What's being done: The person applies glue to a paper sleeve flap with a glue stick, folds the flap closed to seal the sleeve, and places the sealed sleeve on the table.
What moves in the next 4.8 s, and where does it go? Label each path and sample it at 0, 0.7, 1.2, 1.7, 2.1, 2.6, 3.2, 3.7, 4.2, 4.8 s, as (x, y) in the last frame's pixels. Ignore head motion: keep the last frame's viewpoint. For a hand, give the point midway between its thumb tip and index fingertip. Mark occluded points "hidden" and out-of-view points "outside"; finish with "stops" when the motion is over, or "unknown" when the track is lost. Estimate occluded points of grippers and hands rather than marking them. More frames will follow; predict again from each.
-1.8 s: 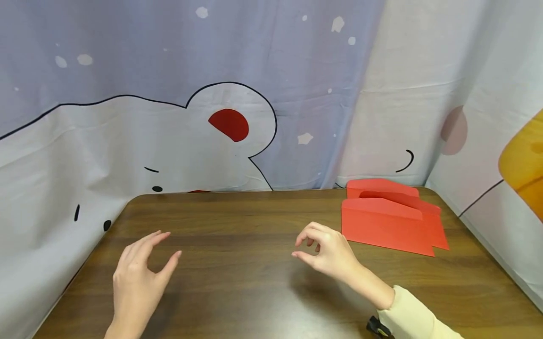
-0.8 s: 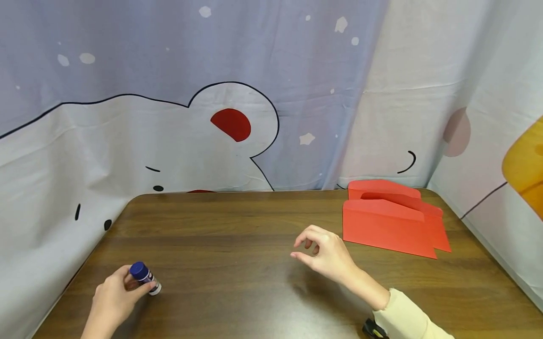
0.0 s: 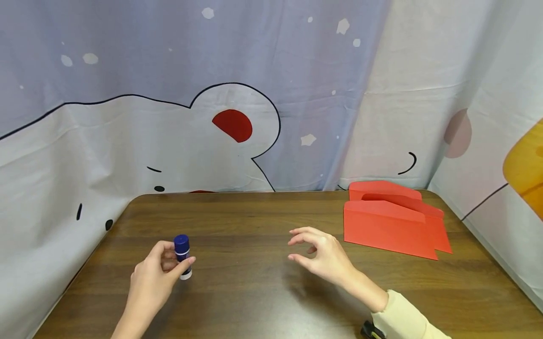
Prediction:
blue and white glue stick: (184, 262) (235, 260) (259, 267) (266, 271) (269, 275) (274, 285) (276, 291) (279, 287) (280, 301) (280, 312)
blue glue stick cap: (182, 244) (252, 249) (278, 258) (285, 264) (290, 271) (299, 280) (303, 287) (305, 282) (308, 298) (309, 309)
left hand: (188, 253) (246, 258) (269, 267) (275, 270) (279, 277) (283, 287) (284, 294) (286, 286) (288, 304) (288, 316)
right hand: (288, 251) (281, 252) (280, 258) (279, 265) (282, 273) (291, 281) (296, 288) (294, 285) (301, 300) (303, 313)

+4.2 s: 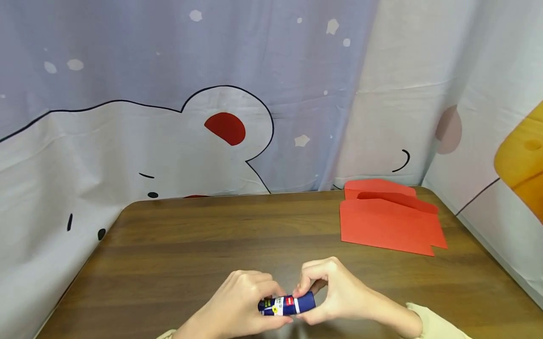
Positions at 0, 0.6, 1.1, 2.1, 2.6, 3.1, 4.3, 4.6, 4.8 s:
blue and white glue stick: (278, 306) (278, 317) (282, 323) (252, 297) (261, 280) (257, 267) (229, 252) stops
blue glue stick cap: (305, 302) (307, 313) (312, 320) (336, 291) (319, 269) (303, 265) (237, 293) (226, 303) (223, 311)
left hand: (286, 308) (286, 321) (288, 326) (267, 303) (271, 282) (264, 267) (235, 245) stops
right hand: (299, 304) (302, 317) (307, 322) (323, 298) (310, 269) (295, 263) (234, 295) (225, 305) (221, 312)

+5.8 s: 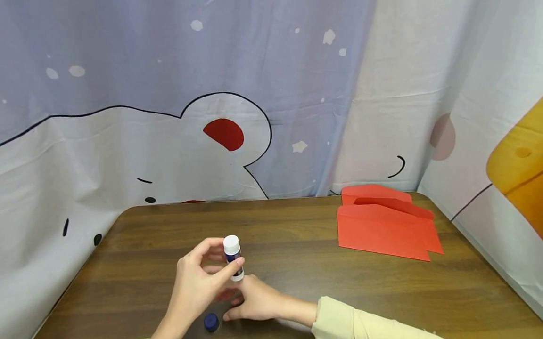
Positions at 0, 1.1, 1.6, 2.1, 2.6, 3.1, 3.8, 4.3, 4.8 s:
blue and white glue stick: (234, 257) (259, 258) (267, 264) (278, 265) (281, 270) (283, 260) stops
left hand: (239, 251) (256, 258) (263, 264) (275, 264) (280, 266) (280, 257) stops
right hand: (221, 305) (274, 263) (283, 269) (293, 273) (297, 276) (300, 269) stops

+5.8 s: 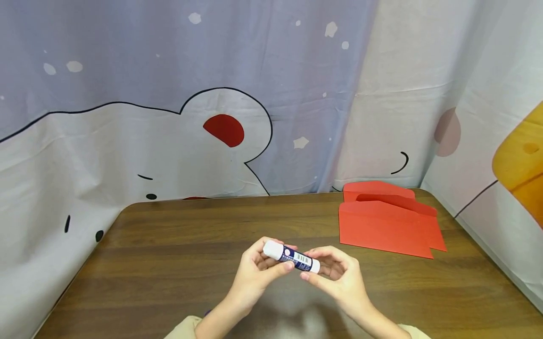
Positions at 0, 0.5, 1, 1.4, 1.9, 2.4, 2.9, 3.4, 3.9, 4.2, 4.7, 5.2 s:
blue and white glue stick: (292, 257) (305, 249) (316, 251) (324, 252) (338, 257) (341, 264) (341, 264) (341, 264) (343, 264) (341, 264) (340, 261) (342, 259)
red paper envelope: (384, 229) (384, 229) (384, 229) (384, 229) (384, 229) (384, 229) (385, 228) (387, 230) (387, 232) (386, 231) (371, 227) (350, 234)
left hand: (289, 254) (303, 245) (316, 224) (328, 210) (337, 204) (341, 203) (342, 208) (342, 209) (343, 213) (342, 212) (331, 206) (310, 210)
right hand: (305, 264) (318, 256) (331, 256) (339, 254) (352, 259) (358, 266) (357, 266) (357, 267) (358, 266) (357, 266) (356, 263) (357, 260)

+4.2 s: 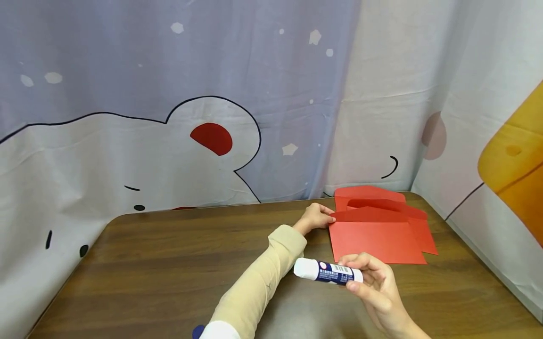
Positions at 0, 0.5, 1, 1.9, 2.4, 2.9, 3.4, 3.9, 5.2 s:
blue and white glue stick: (329, 272) (328, 270) (330, 267) (334, 265) (331, 269) (333, 267) (333, 263) (333, 260) (312, 264)
red paper envelope: (376, 236) (360, 233) (338, 241) (302, 283) (295, 302) stops
left hand: (334, 217) (322, 212) (300, 217) (262, 254) (257, 267) (254, 268) (252, 272) (271, 307) outside
right hand: (345, 275) (344, 272) (345, 268) (350, 266) (348, 268) (349, 266) (347, 262) (347, 259) (319, 253)

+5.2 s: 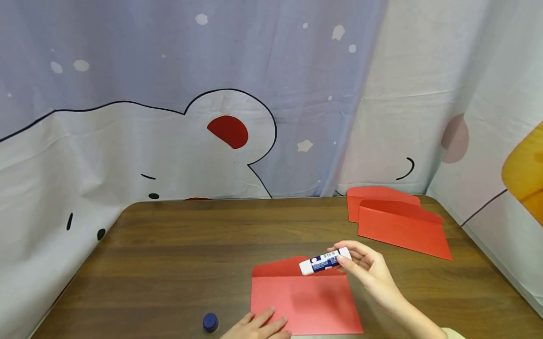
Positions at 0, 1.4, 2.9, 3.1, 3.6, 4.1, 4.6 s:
blue and white glue stick: (325, 262) (262, 278) (322, 279) (335, 278) (349, 277) (337, 276) (303, 277)
right hand: (333, 251) (255, 272) (316, 273) (328, 272) (340, 273) (329, 273) (298, 274)

